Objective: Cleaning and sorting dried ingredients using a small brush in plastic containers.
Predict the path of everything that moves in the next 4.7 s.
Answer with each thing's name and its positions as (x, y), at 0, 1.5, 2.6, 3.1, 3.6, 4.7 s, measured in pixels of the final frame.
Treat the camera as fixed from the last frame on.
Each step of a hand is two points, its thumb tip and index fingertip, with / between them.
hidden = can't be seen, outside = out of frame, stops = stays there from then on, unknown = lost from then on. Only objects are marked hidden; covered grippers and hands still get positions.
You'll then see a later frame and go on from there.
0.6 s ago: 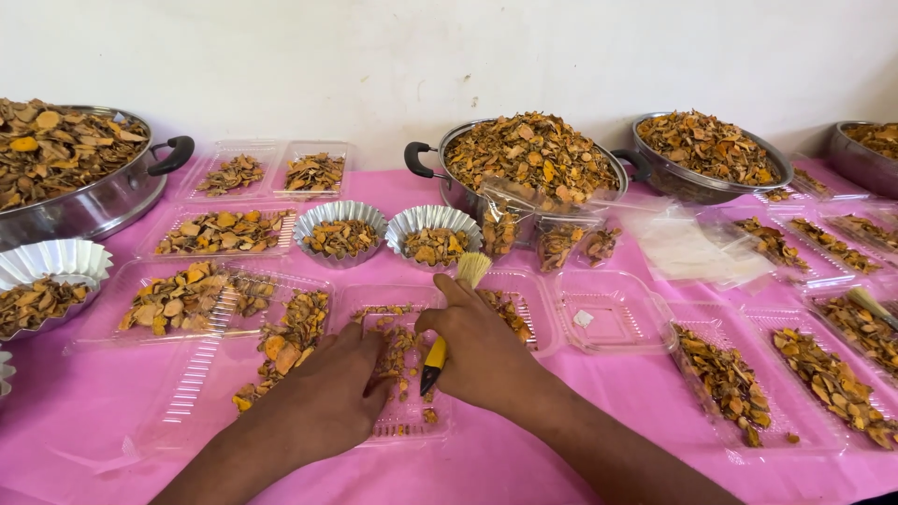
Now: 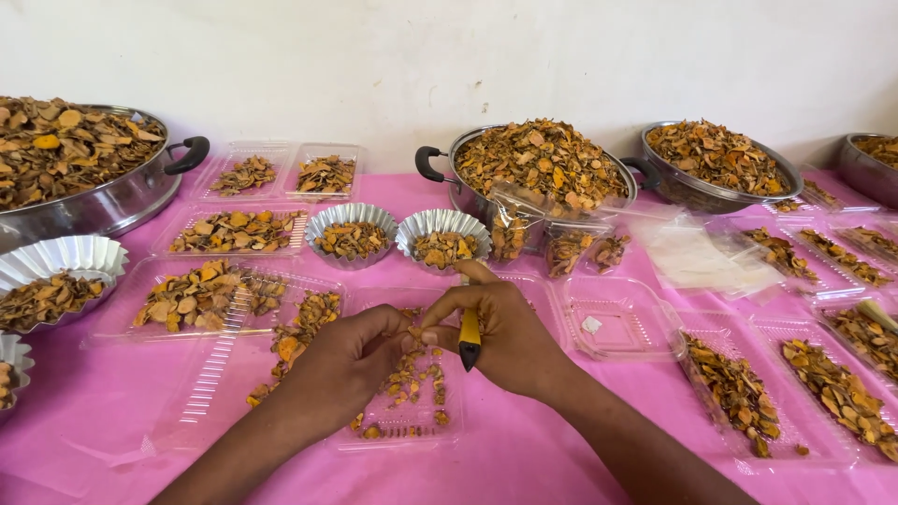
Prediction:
small yellow-handled brush: (470, 323) (470, 363) (467, 334) (493, 330) (462, 338) (428, 302)
dried turmeric slice: (415, 332) (384, 306) (407, 320) (407, 321) (406, 323) hidden
left hand: (412, 339)/(403, 362) (374, 300)/(369, 326) (403, 325)/(402, 349) (371, 303)/(365, 332) (408, 323)/(394, 355) (375, 384)/(374, 352)
right hand: (422, 334)/(424, 333) (428, 333)/(437, 367) (415, 319)/(414, 318) (452, 304)/(444, 284) (408, 338)/(405, 328) (412, 308)/(424, 320)

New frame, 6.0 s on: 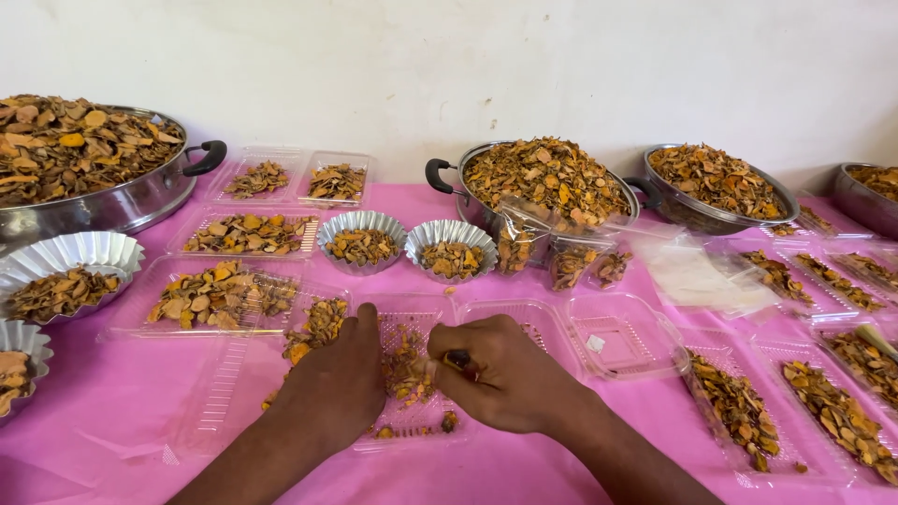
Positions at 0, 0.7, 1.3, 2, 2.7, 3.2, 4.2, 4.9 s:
small yellow-handled brush: (449, 359) (431, 311) (442, 347) (450, 333) (500, 290) (474, 323) (490, 329) (473, 293)
bunch of small dried turmeric bits: (407, 376) (405, 395) (409, 408) stops
left hand: (364, 379)/(372, 341) (363, 378)/(375, 338) (373, 378)/(375, 344) (361, 412)/(406, 388) (382, 307)/(384, 323) (376, 304)/(385, 306) (391, 306)/(399, 317) (402, 315)/(399, 335)
right hand: (428, 363)/(450, 380) (422, 321)/(415, 310) (424, 352)/(426, 367) (435, 337)/(441, 347) (498, 287)/(483, 285) (476, 318)/(459, 322) (496, 328)/(471, 327) (462, 306)/(441, 293)

